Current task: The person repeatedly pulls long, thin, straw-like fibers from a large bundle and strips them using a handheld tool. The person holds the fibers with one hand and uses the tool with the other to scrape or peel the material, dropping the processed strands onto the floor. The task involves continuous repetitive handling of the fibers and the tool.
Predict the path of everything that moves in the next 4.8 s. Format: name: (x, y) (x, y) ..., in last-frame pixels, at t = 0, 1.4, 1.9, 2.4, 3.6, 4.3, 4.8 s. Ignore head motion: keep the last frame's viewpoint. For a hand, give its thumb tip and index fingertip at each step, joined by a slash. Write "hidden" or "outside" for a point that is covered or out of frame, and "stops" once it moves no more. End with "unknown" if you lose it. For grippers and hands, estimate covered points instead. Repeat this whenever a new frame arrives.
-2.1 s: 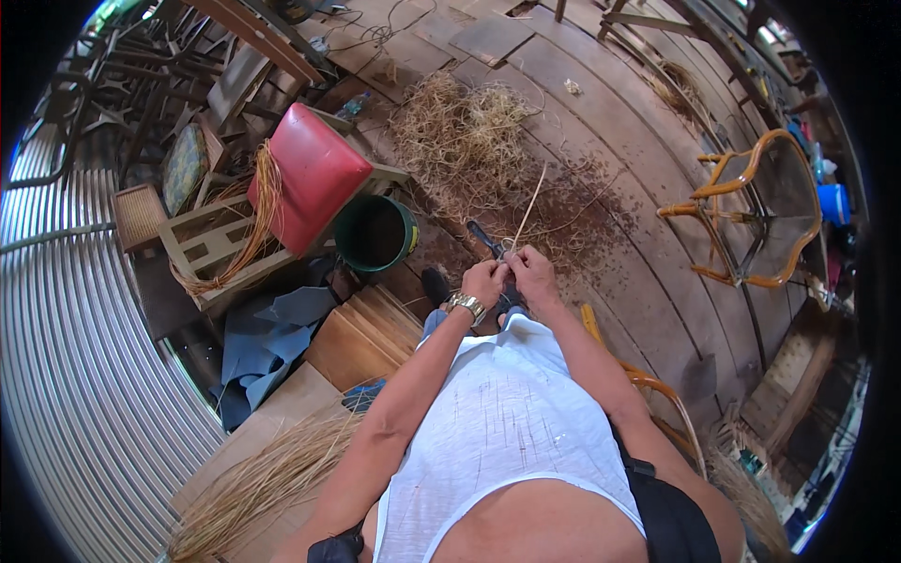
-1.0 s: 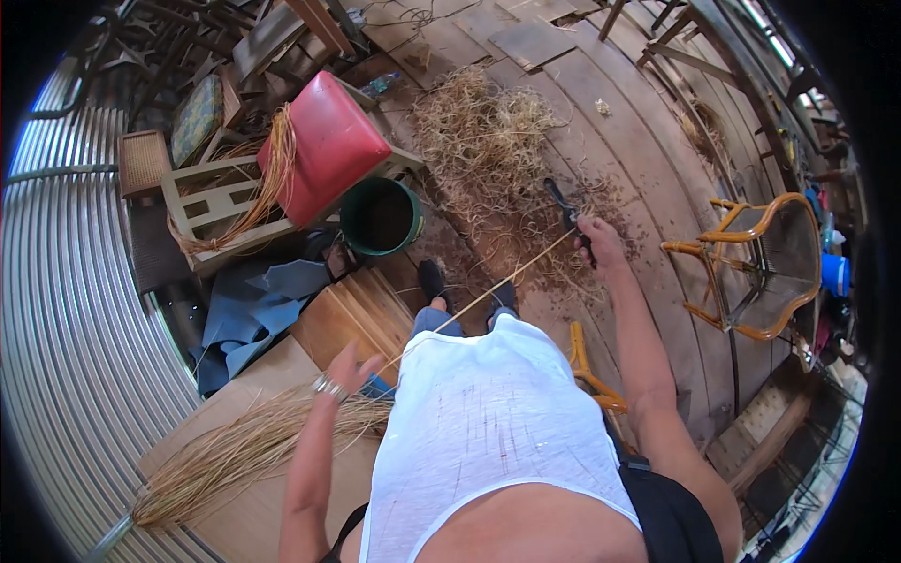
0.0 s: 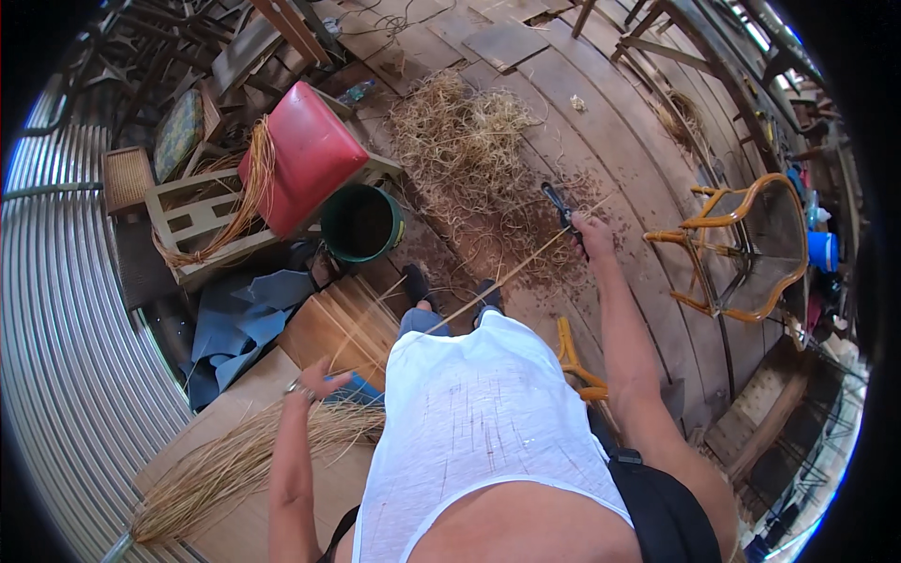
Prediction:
dark-bladed knife: (563, 214) (499, 261) (599, 247) (568, 201) (558, 292) (519, 226) (473, 262)
long thin rattan strand: (476, 300) (497, 281) (372, 302) (544, 239) (447, 129) (513, 242) (494, 248)
left hand: (347, 378)/(325, 361) (499, 280)/(492, 293) (304, 293)/(308, 298) (524, 189)/(517, 177) (369, 102)/(362, 106) (493, 188)/(495, 181) (519, 176)/(522, 163)
right hand: (574, 215)/(581, 230) (515, 257)/(523, 271) (612, 245)/(616, 250) (593, 213)/(600, 216) (571, 294)/(572, 297) (541, 229)/(546, 228) (488, 264)/(497, 271)

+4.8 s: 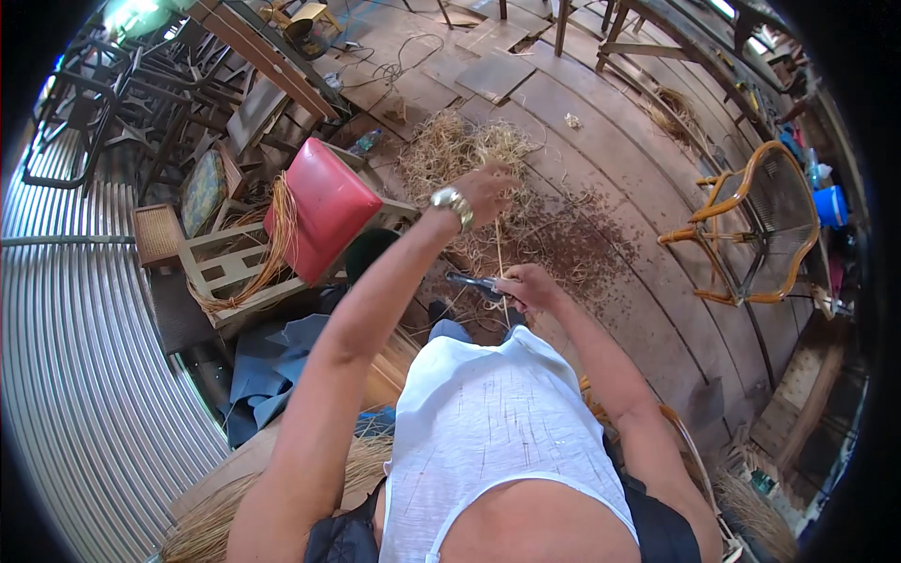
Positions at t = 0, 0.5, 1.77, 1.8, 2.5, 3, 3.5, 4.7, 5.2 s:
dark-bladed knife: (483, 286) (453, 276) (621, 233) (618, 231) (498, 272) (576, 234) (507, 280) (631, 214) (453, 334)
long thin rattan strand: (501, 270) (479, 270) (483, 341) (481, 342) (441, 338) (483, 336) (510, 302) (422, 368) (290, 463)
left hand: (512, 199)/(514, 186) (475, 283)/(466, 302) (351, 416)/(349, 418) (332, 426)/(329, 428) (499, 300)/(492, 315) (396, 388)/(366, 367) (512, 303)/(507, 319) (273, 448)/(275, 451) (181, 562)/(183, 562)
right hand: (497, 285)/(507, 292) (470, 276)/(479, 287) (613, 236)/(614, 246) (625, 232)/(625, 242) (512, 272)/(520, 285) (590, 234)/(594, 249) (522, 276)/(530, 290) (637, 212)/(640, 212) (460, 322)/(472, 324)

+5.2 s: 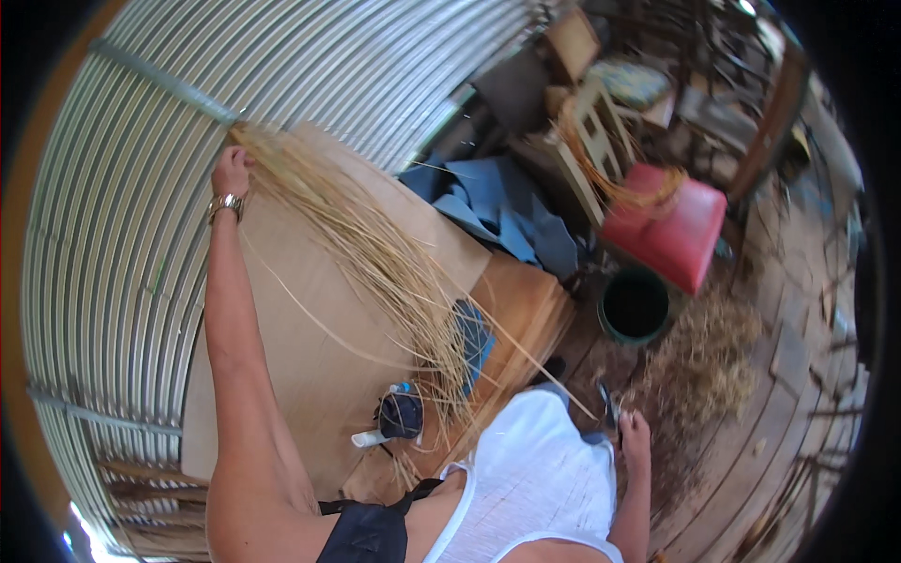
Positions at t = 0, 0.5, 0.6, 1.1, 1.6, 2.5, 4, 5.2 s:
dark-bladed knife: (611, 411) hidden hidden hidden hidden (661, 444) (756, 423) (713, 470)
long thin rattan strand: (429, 262) (281, 213) (288, 218) hidden hidden hidden hidden hidden
bundle of pale straw-like strands: (363, 246) (363, 246) (363, 246) (315, 200) (346, 223) (370, 239) stops
left hand: (243, 149)/(243, 151) (216, 136)/(217, 134) (219, 133)/(221, 130) (225, 135)/(237, 136) (259, 132)/(244, 136) (660, 449)/(688, 424) (778, 331)/(776, 326) (710, 469)/(721, 463)
right hand: (623, 416)/(623, 427) (664, 420)/(669, 429) (663, 413)/(668, 423) (659, 403)/(665, 415) (661, 451)/(664, 464) (660, 448)/(664, 453) (757, 439)/(755, 437) (718, 467)/(712, 473)

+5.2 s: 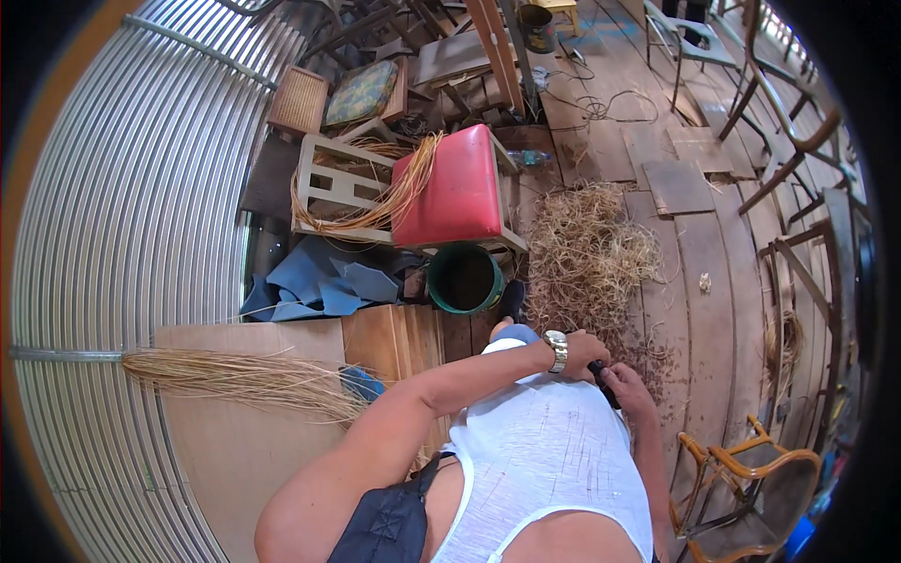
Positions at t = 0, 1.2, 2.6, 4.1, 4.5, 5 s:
dark-bladed knife: (601, 377) (561, 383) (618, 397) (710, 406) (646, 380) (678, 405)
long thin rattan strand: hidden (423, 169) (466, 301) hidden (439, 325) (546, 306)
left hand: (590, 381)/(603, 366) (425, 182)/(420, 181) (577, 396)/(580, 393) (502, 254)/(490, 248) (618, 389)/(618, 380) (476, 244)/(474, 251)
right hand: (603, 372)/(605, 379) (573, 385)/(573, 398) (630, 408)/(630, 415) (713, 421)/(710, 427) (657, 393)/(652, 403) (682, 419)/(679, 425)

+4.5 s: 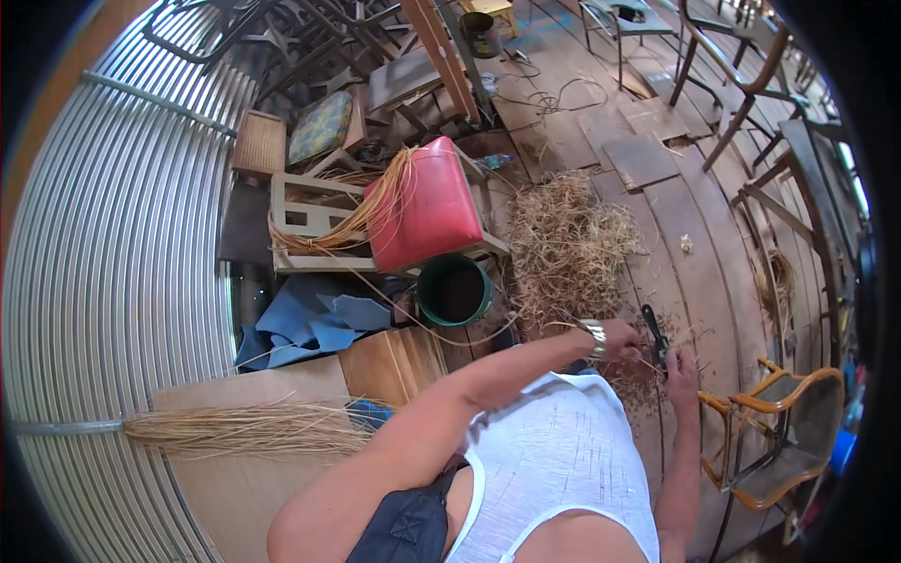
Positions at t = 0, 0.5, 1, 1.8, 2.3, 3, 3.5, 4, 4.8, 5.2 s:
dark-bladed knife: (657, 341) (693, 358) (665, 305) (617, 308) (755, 331) (778, 366) (746, 361) (662, 374) (588, 347) (596, 339)
long thin rattan strand: (443, 336) (545, 295) (589, 348) (515, 333) (513, 324) (520, 364) (524, 319) (668, 345) (602, 360) (585, 362)
left hand: (634, 356)/(631, 348) (464, 249)/(463, 257) (531, 356)/(522, 360) (603, 344)/(597, 343) (405, 307)/(402, 311) (254, 311)/(249, 311) (384, 351)/(381, 353) (662, 347)/(656, 353) (584, 365)/(578, 361) (579, 363)/(565, 370)
right hand: (672, 350)/(669, 361) (701, 370)/(699, 376) (674, 316)/(667, 321) (636, 317)/(638, 319) (764, 340)/(762, 349) (785, 371)/(781, 382) (755, 366)/(756, 373) (673, 384)/(667, 390) (598, 359)/(597, 370) (607, 348)/(606, 360)

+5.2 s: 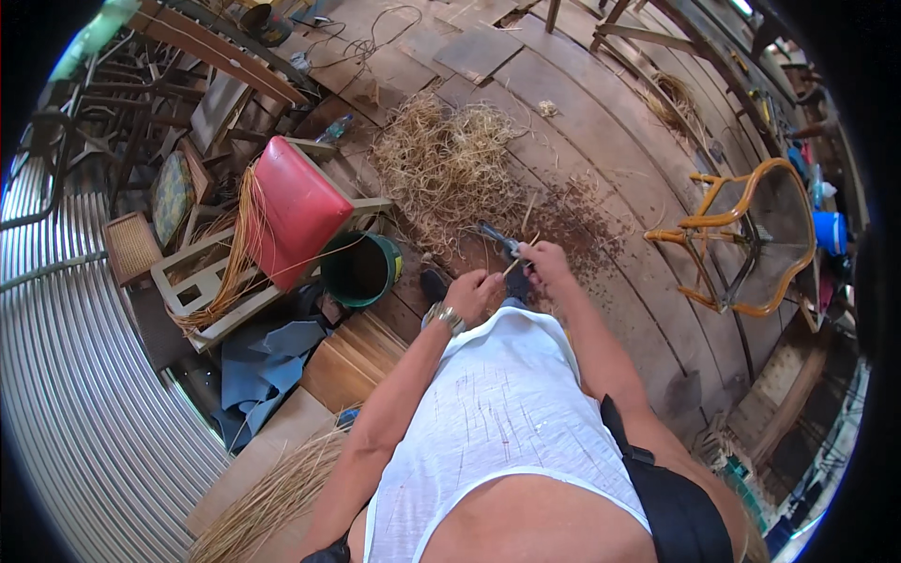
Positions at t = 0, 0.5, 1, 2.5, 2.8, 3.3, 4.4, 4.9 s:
dark-bladed knife: (505, 243) (521, 232) (523, 220) (533, 214) (494, 243) (558, 202) (634, 209) (503, 238)
long thin rattan strand: (505, 272) (479, 307) (493, 279) (492, 288) (505, 260) (479, 308) hidden (517, 236)
left hand: (498, 276)/(489, 290) (425, 315)/(406, 301) (471, 304)/(462, 308) (428, 314)/(410, 306) (501, 264)/(494, 285) (380, 387)/(352, 374) (286, 456)/(283, 455) (508, 259)/(505, 256)
right hand: (521, 246)/(527, 258) (535, 234)/(542, 245) (538, 221)/(545, 231) (549, 214)/(556, 228) (509, 241)/(517, 254) (571, 205)/(578, 217) (645, 204)/(651, 215) (526, 240)/(534, 234)

